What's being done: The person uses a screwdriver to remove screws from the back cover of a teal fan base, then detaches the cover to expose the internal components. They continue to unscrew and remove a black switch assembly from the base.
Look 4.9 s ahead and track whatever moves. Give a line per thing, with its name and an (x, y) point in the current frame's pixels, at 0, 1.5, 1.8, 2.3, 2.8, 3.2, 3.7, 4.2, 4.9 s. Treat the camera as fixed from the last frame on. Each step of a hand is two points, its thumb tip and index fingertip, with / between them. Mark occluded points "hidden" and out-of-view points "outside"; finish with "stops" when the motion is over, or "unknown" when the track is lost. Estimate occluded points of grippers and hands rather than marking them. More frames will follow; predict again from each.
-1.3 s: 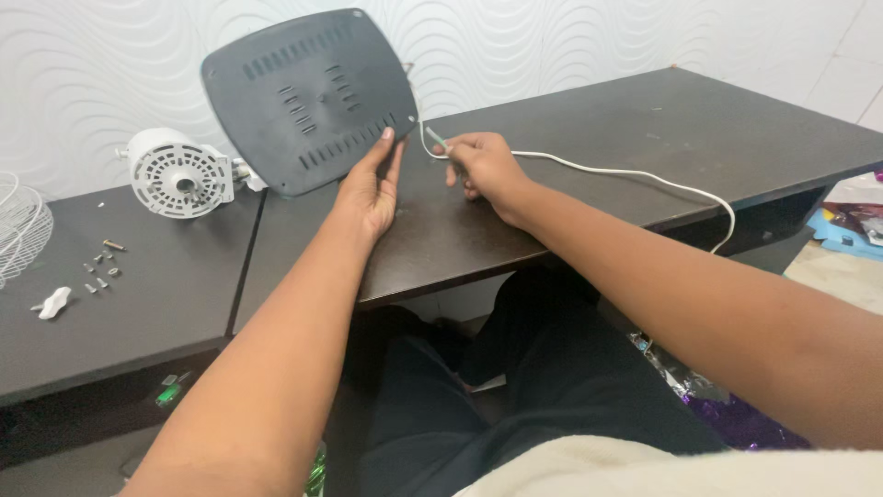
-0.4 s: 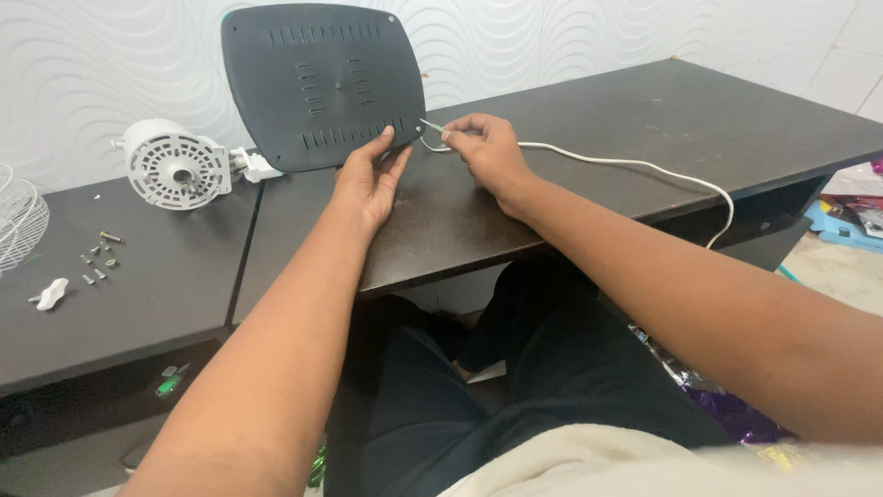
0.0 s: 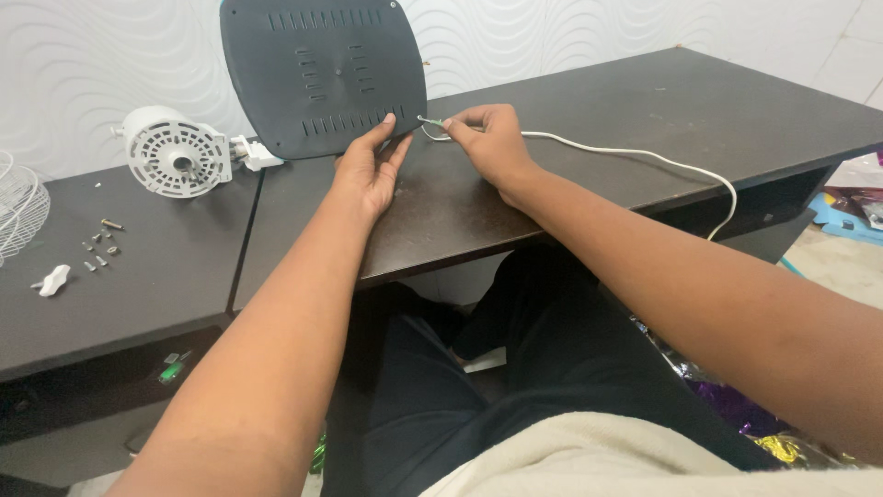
teal fan base with dark cover: (326, 72) (354, 69) (356, 70) (355, 67) (337, 67) (335, 69) (336, 69) (337, 64) (325, 65)
green-handled screwdriver: (446, 123) (444, 142) (443, 143) (444, 143) (439, 139) (439, 137) (437, 139) (440, 146) (443, 150)
small silver screw: (419, 117) (417, 142) (416, 143) (415, 143) (410, 136) (411, 136) (410, 136) (414, 132) (410, 125)
left hand: (391, 121)/(384, 116) (386, 107)/(368, 109) (385, 107)/(360, 116) (386, 107)/(367, 111) (391, 114)/(371, 120) (391, 115)/(367, 122) (391, 115)/(361, 126) (394, 110)/(369, 124) (383, 106)/(367, 120)
right hand: (448, 123)/(445, 133) (439, 138)/(447, 137) (440, 150)/(437, 139) (438, 142)/(441, 140) (436, 140)/(433, 131) (433, 138)/(435, 134) (435, 140)/(440, 138) (444, 151)/(429, 149) (441, 160)/(429, 146)

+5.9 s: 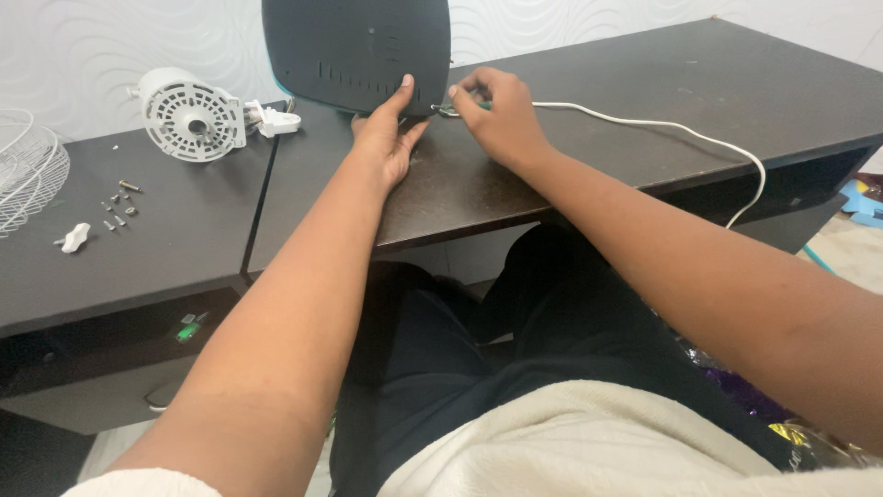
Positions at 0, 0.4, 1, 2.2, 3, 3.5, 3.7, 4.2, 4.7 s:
right hand: (456, 91)/(461, 97) (455, 97)/(465, 121) (459, 116)/(463, 106) (468, 119)/(462, 111) (462, 117)/(460, 111) (458, 110)/(465, 109) (457, 113)/(462, 110) (451, 107)/(466, 107) (457, 118)/(463, 113)

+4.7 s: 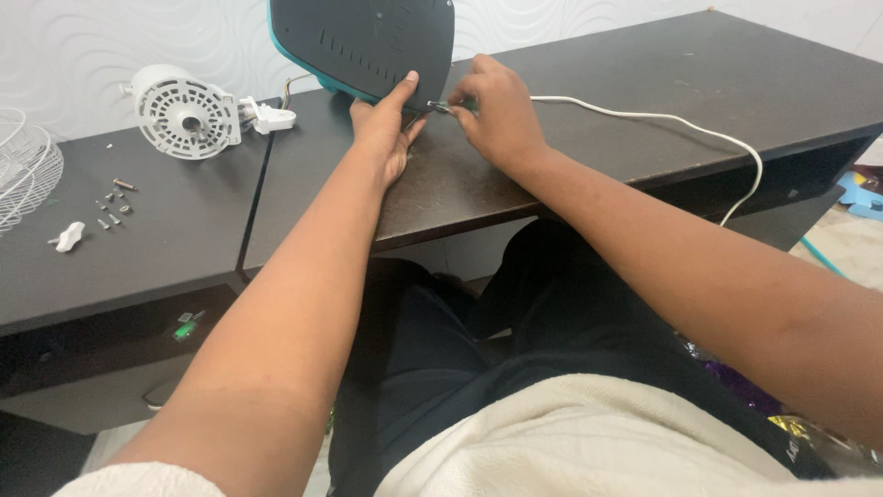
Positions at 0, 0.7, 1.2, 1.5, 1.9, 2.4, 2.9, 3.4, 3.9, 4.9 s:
right hand: (453, 112)/(459, 108) (455, 101)/(460, 100) (467, 106)/(456, 98) (453, 98)/(464, 102) (455, 111)/(461, 103) (444, 108)/(451, 104) (463, 97)/(468, 100) (455, 93)/(461, 97) (457, 113)/(457, 106) (459, 100)/(452, 106)

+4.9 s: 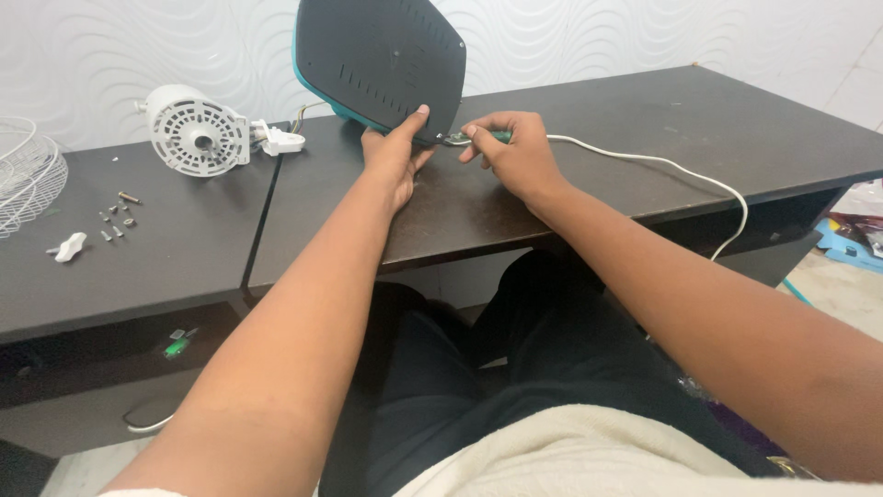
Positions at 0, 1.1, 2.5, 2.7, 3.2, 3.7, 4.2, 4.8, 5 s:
right hand: (469, 129)/(461, 135) (470, 139)/(469, 139) (467, 139)/(469, 133) (468, 136)/(469, 135) (465, 150)/(469, 137) (471, 145)/(471, 136) (467, 138)/(470, 135) stops

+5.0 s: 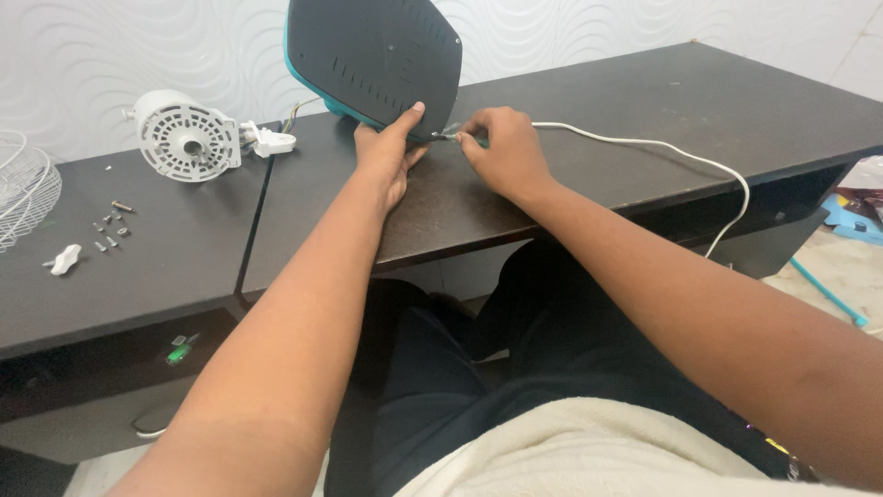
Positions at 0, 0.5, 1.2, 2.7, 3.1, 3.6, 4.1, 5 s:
teal fan base with dark cover: (374, 59) (374, 59) (378, 59) (381, 58) (399, 53) (398, 51) (399, 54) (401, 73)
green-handled screwdriver: (466, 138) (465, 138) (468, 140) (464, 105) (465, 102) (468, 102) (471, 102) (427, 137)
small silver screw: (435, 134) (435, 133) (437, 134) (439, 133) (441, 129) (438, 121) (435, 120) (222, 172)
left hand: (419, 106)/(393, 106) (419, 105)/(395, 107) (421, 106)/(390, 107) (429, 123)/(359, 96) (418, 128)/(366, 42) (427, 119)/(423, 106) (426, 119)/(431, 118) (222, 185)/(210, 172)
right hand: (459, 136)/(463, 135) (457, 147)/(464, 135) (464, 150)/(465, 138) (439, 136)/(449, 133) (440, 133)/(448, 134) (443, 126)/(445, 129) (442, 122)/(443, 131) (397, 160)/(408, 169)

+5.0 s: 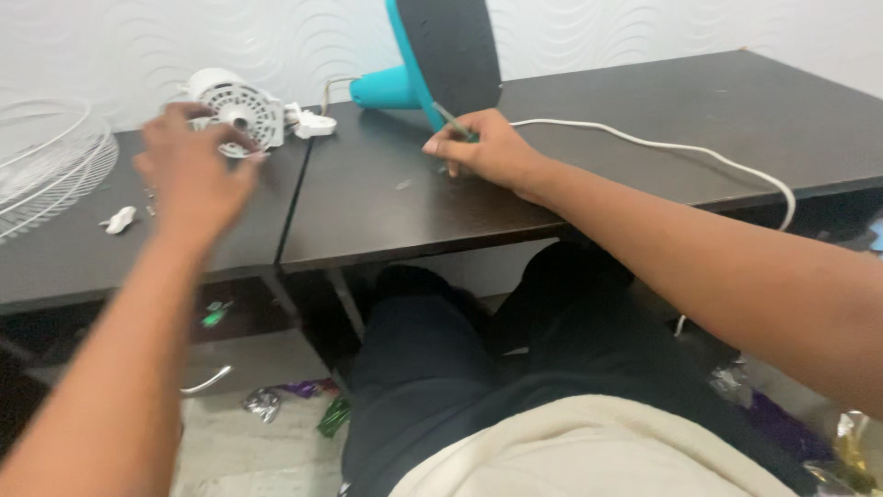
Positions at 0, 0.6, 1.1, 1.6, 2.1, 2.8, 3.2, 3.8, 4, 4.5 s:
teal fan base with dark cover: (441, 58) (441, 58) (441, 58) (441, 58) (441, 58) (441, 58) (436, 39) (389, 45) (398, 46) (385, 32)
green-handled screwdriver: (458, 127) (299, 153) (298, 158) (298, 159) (299, 158) (453, 129) (505, 89) (510, 95) (507, 95) (498, 94)
small silver screw: (259, 153) (122, 219) (128, 224) (131, 228) (133, 230) (150, 216) stops
left hand: (258, 167)/(248, 154) (113, 232)/(110, 221) (122, 230)/(123, 220) (128, 233)/(126, 220) (134, 239)/(116, 224) (414, 88)/(375, 42) (453, 115)/(392, 81) (395, 116)/(346, 90) (414, 105)/(388, 96) (376, 64)/(351, 70)
right hand: (427, 149)/(438, 158) (273, 176)/(282, 182) (274, 182)/(283, 188) (274, 184)/(284, 190) (275, 183)/(285, 189) (449, 126)/(441, 153) (517, 93)/(496, 102) (516, 91)/(505, 91) (517, 95)/(505, 91) (496, 89)/(493, 96)

